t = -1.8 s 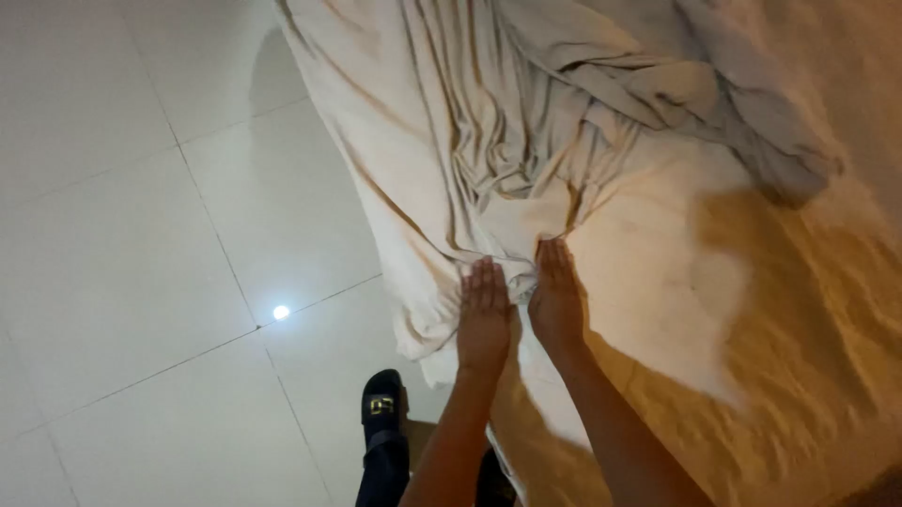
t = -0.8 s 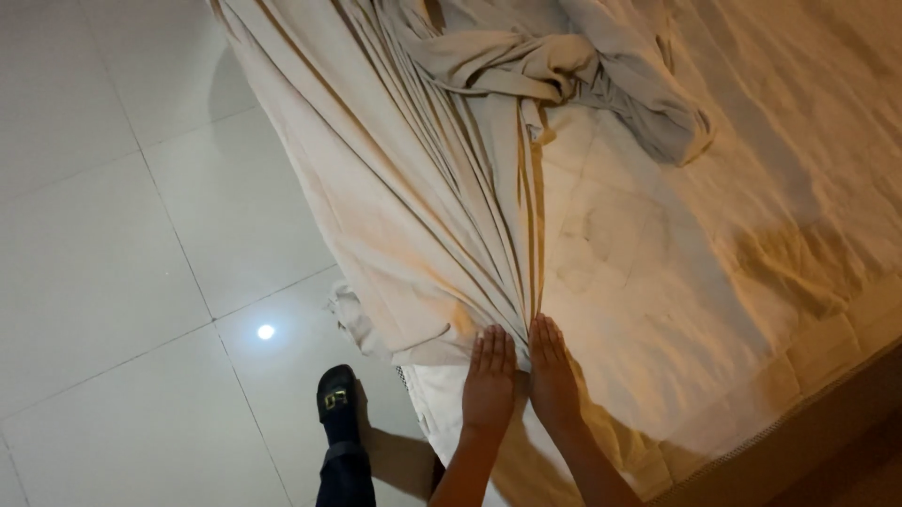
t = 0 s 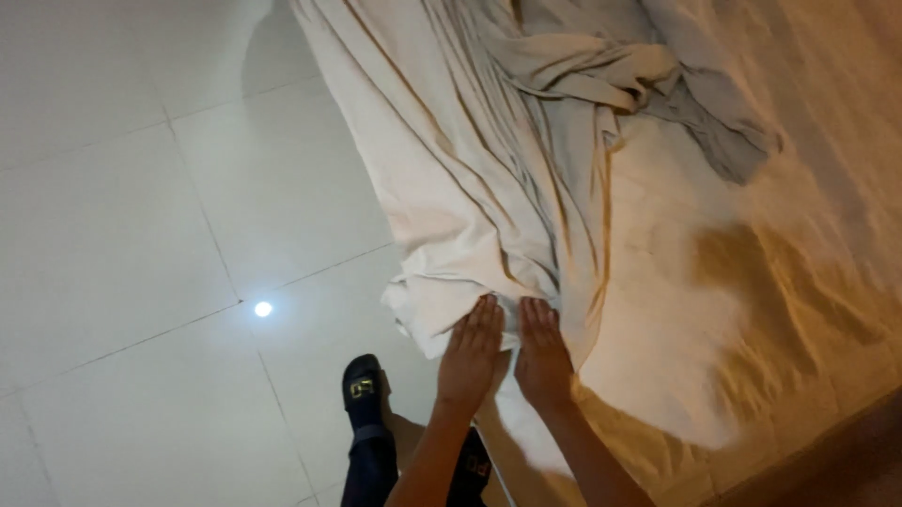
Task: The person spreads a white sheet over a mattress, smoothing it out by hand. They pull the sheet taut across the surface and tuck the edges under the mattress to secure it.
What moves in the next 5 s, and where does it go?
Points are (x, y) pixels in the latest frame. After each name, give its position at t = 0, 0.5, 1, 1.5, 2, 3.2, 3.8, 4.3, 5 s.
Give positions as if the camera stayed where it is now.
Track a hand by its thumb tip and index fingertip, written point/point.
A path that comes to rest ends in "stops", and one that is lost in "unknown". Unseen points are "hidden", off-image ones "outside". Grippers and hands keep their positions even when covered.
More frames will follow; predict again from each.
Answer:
white bed sheet: (507, 148) (471, 76) (468, 71) (473, 85) (483, 119) (527, 197) (534, 228) (522, 196) (552, 240)
left hand: (504, 350)/(496, 307) (434, 209)/(434, 160) (361, 144)/(351, 105) (402, 195)/(388, 157) (451, 300)/(431, 260) (593, 452)/(587, 420) (623, 474)/(614, 437) (504, 357)/(485, 312) (532, 438)/(525, 401)
right hand: (526, 343)/(525, 302) (475, 201)/(472, 158) (404, 126)/(390, 80) (407, 190)/(393, 127) (456, 297)/(442, 249) (608, 431)/(598, 400) (664, 470)/(643, 435) (516, 369)/(505, 322) (550, 440)/(545, 406)

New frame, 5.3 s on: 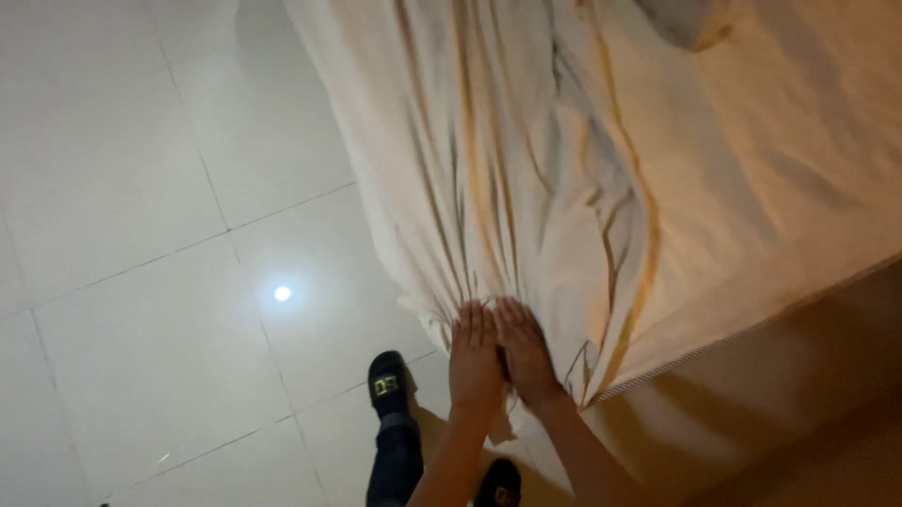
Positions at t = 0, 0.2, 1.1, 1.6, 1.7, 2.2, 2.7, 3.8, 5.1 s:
white bed sheet: (486, 120) (478, 142) (495, 211) (519, 208) (516, 206) (517, 156) (504, 127) (517, 115) (498, 130)
left hand: (500, 348)/(485, 308) (516, 376)/(502, 339) (538, 380)/(512, 327) (527, 295)/(508, 260) (526, 282)/(509, 250) (523, 239)/(507, 209) (512, 225)/(503, 200) (519, 235)/(504, 202) (487, 244)/(477, 218)
right hand: (502, 334)/(494, 308) (533, 377)/(523, 343) (552, 358)/(544, 327) (545, 279)/(537, 248) (545, 263)/(537, 235) (551, 222)/(541, 199) (557, 211)/(544, 189) (534, 223)/(546, 198) (518, 243)/(523, 221)

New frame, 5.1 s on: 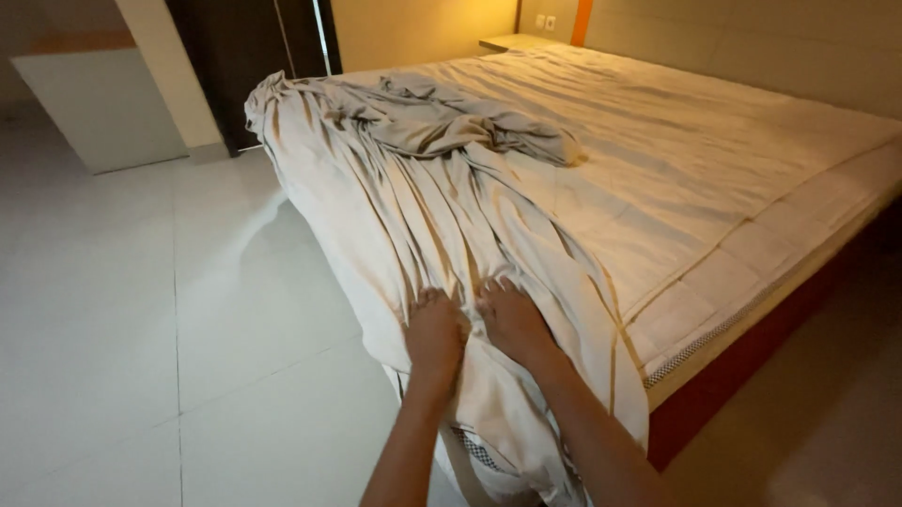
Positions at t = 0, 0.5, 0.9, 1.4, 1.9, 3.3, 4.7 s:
white bed sheet: (437, 204) (434, 204) (439, 198) (456, 203) (459, 216) (482, 236) (479, 240)
left hand: (451, 318)/(438, 297) (385, 324)/(378, 305) (450, 293)/(426, 274) (509, 308)/(491, 286) (506, 316)/(489, 292) (471, 407)/(474, 373) (553, 371)/(538, 342)
right hand: (479, 304)/(483, 293) (405, 350)/(431, 296) (468, 304)/(470, 273) (523, 323)/(525, 291) (525, 327)/(527, 300) (509, 390)/(496, 359) (583, 342)/(579, 329)

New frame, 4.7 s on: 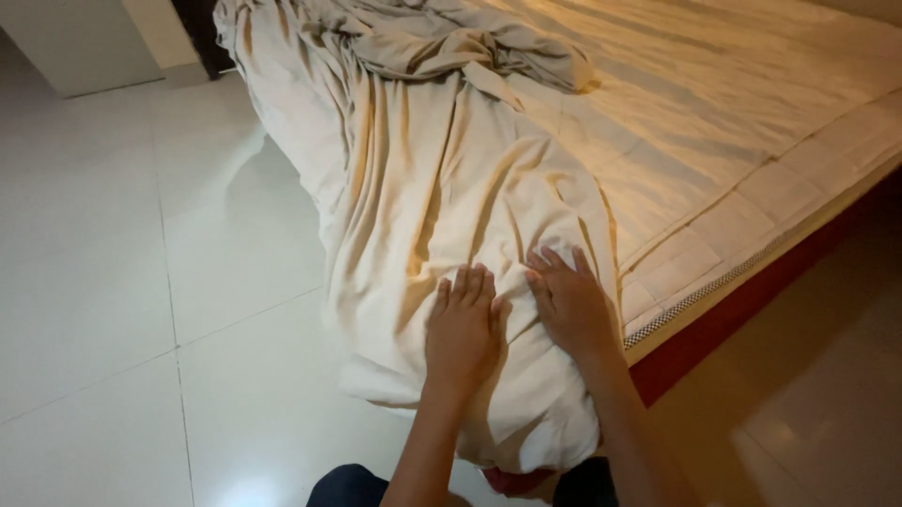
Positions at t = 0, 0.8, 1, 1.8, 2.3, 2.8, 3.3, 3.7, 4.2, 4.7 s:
white bed sheet: (430, 162) (424, 173) (431, 175) (455, 189) (471, 190) (465, 172) (433, 142) (442, 148) (446, 152) (447, 155)
left hand: (498, 299)/(487, 272) (448, 363)/(441, 334) (487, 332)/(462, 283) (561, 327)/(557, 305) (712, 420)/(686, 363) (577, 326)/(578, 292) (476, 263)/(456, 240) (488, 275)/(473, 253) (513, 295)/(497, 271) (527, 318)/(508, 290)
right hand: (530, 272)/(530, 260) (485, 357)/(473, 327) (562, 288)/(547, 267) (592, 306)/(594, 308) (743, 357)/(721, 335) (628, 300)/(614, 266) (493, 264)/(501, 237) (496, 276)/(502, 241) (523, 297)/(519, 261) (535, 324)/(533, 282)

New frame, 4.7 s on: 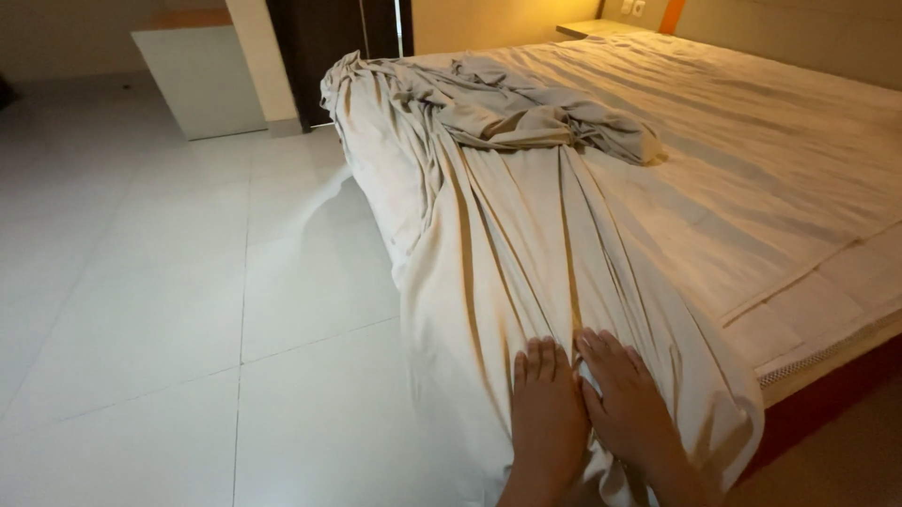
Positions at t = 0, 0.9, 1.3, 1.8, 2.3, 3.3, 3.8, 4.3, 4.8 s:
white bed sheet: (507, 211) (500, 215) (498, 221) (522, 231) (516, 239) (514, 236) (519, 248) (537, 249) (540, 258)
left hand: (576, 373)/(558, 343) (661, 338)/(639, 302) (728, 310)/(695, 283) (562, 328)/(540, 315) (532, 346)/(518, 317) (483, 319)/(458, 287) (539, 352)/(535, 330) (536, 283)/(525, 271) (538, 279)/(529, 266)
right hand: (584, 381)/(584, 338) (678, 328)/(664, 309) (739, 308)/(737, 281) (615, 338)/(616, 308) (554, 351)/(538, 339) (502, 334)/(502, 301) (573, 355)/(566, 330) (571, 286)/(558, 269) (559, 278)/(550, 253)

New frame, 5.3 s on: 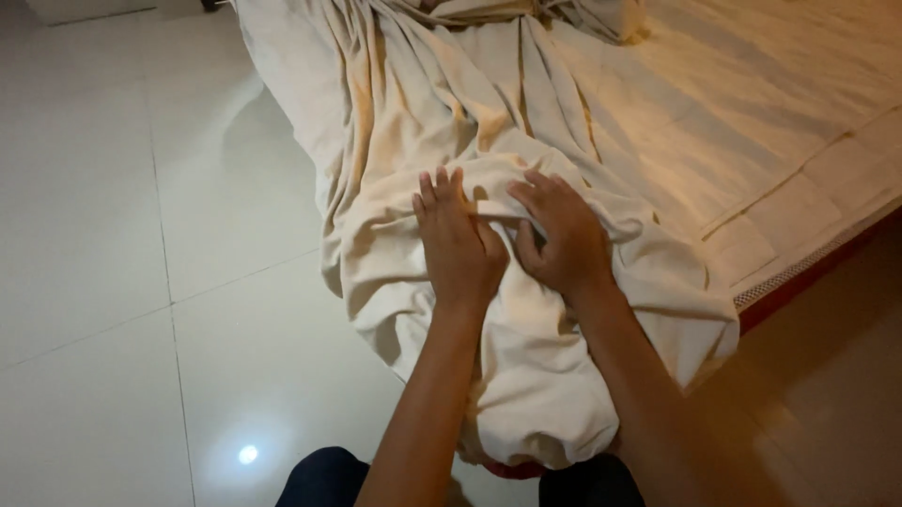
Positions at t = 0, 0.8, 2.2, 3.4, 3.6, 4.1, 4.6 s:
white bed sheet: (479, 141) (466, 115) (408, 14) stops
left hand: (476, 220)/(451, 170) (483, 227)/(474, 191) (382, 152)/(370, 126) outside outside outside outside
right hand: (526, 222)/(513, 186) (524, 241)/(524, 211) (408, 162)/(418, 117) outside outside outside outside

